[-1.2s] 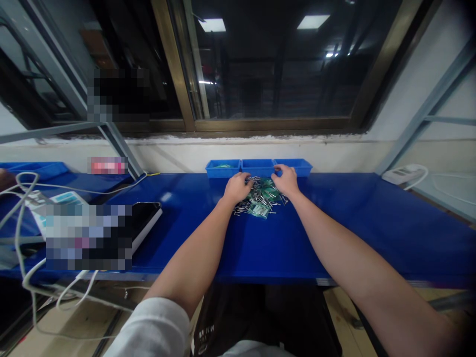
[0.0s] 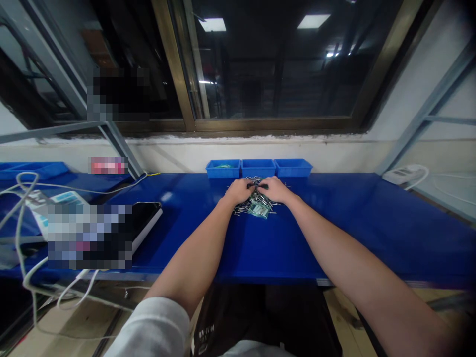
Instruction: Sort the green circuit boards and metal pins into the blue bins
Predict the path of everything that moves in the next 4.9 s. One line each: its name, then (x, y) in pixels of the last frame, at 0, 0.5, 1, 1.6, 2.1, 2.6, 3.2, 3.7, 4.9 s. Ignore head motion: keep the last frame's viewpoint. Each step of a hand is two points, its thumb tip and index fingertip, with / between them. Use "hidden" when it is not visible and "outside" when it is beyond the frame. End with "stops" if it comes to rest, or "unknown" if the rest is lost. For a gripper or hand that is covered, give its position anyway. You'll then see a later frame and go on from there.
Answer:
left hand: (254, 187)/(256, 187) (254, 187)/(257, 184) (249, 178)/(251, 175) (253, 173)/(252, 174) (255, 177)/(254, 179) (254, 183)/(252, 182) (259, 187)/(255, 186) stops
right hand: (258, 189)/(257, 188) (258, 188)/(254, 189) (259, 184)/(254, 184) (260, 179)/(260, 180) (263, 176)/(263, 176) (278, 175)/(282, 165) (269, 180)/(270, 174) (262, 187)/(260, 188) (260, 187)/(260, 183)

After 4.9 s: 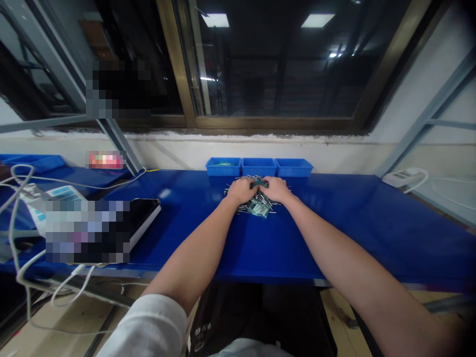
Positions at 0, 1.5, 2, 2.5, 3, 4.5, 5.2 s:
green circuit board: (258, 183) (258, 173) (256, 170) (231, 156) (227, 163) stops
left hand: (258, 187)/(255, 186) (257, 177)/(256, 174) (254, 172)/(254, 172) (243, 167)/(234, 154) (243, 173)/(235, 163) (260, 178)/(259, 185) (256, 177)/(257, 180)
right hand: (260, 186)/(260, 182) (262, 178)/(259, 174) (260, 172)/(262, 176) (259, 184)/(260, 185) (259, 186)/(259, 187) (260, 179)/(257, 178) (258, 181)/(259, 177)

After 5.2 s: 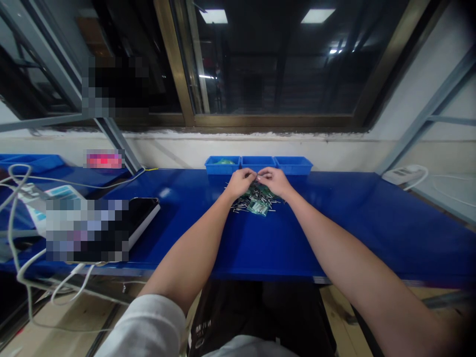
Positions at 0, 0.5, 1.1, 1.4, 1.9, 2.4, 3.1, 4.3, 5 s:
metal pin: (257, 175) (265, 165) hidden hidden hidden hidden hidden hidden hidden
left hand: (255, 175)/(257, 178) (252, 173)/(253, 171) (255, 181)/(255, 178) (255, 181)/(254, 179) (257, 184)/(256, 183) (257, 185)/(256, 183) (256, 185)/(258, 187) (257, 184)/(260, 179) (258, 178)/(259, 178)
right hand: (257, 179)/(258, 175) (263, 172)/(264, 166) (261, 175)/(266, 163) (268, 169)/(267, 164) (259, 169)/(263, 160) (260, 174)/(262, 170) (259, 186)/(257, 187) (259, 179)/(260, 183) (262, 172)/(263, 174)

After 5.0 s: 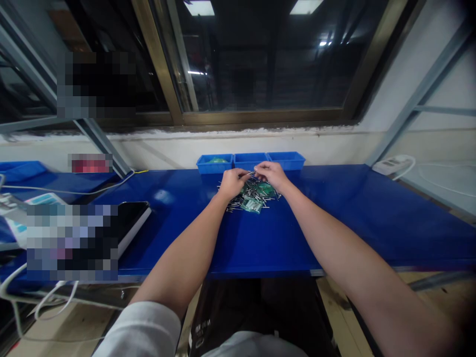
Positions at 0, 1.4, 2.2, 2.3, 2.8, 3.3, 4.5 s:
right hand: (254, 169)/(256, 172) (252, 186)/(252, 185) (254, 183)/(252, 184) (253, 179)/(252, 181) (253, 174)/(254, 173) (258, 170)/(258, 172) (255, 185)/(258, 179)

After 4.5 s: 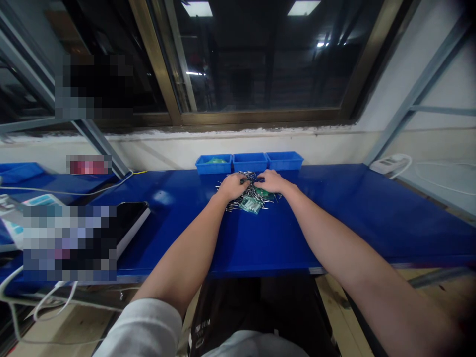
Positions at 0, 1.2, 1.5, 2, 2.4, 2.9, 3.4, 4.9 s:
metal pin: hidden (251, 172) (251, 172) (259, 166) hidden hidden hidden hidden
left hand: (250, 182)/(249, 180) (248, 174)/(248, 176) (247, 171)/(246, 180) (246, 171)/(246, 174) (247, 177)/(246, 177) (248, 179)/(247, 179) (250, 182)/(249, 182) (246, 174)/(245, 182)
right hand: (254, 184)/(257, 179) (254, 173)/(253, 177) (252, 173)/(254, 174) (261, 167)/(260, 166) (271, 168)/(277, 157) (268, 171)/(273, 159) (258, 182)/(258, 182) (253, 174)/(253, 173)

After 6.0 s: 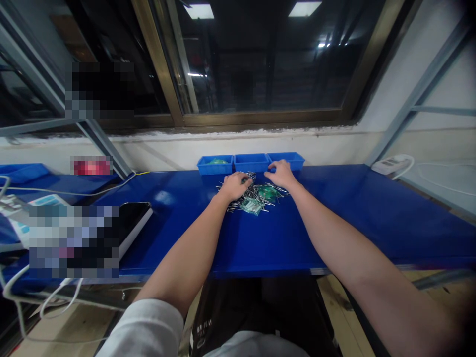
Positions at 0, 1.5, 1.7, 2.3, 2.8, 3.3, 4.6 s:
right hand: (264, 173)/(268, 168) (252, 175)/(253, 179) (253, 173)/(255, 179) (260, 167)/(259, 171) (274, 170)/(275, 157) (271, 175)/(275, 158) (258, 177)/(260, 182)

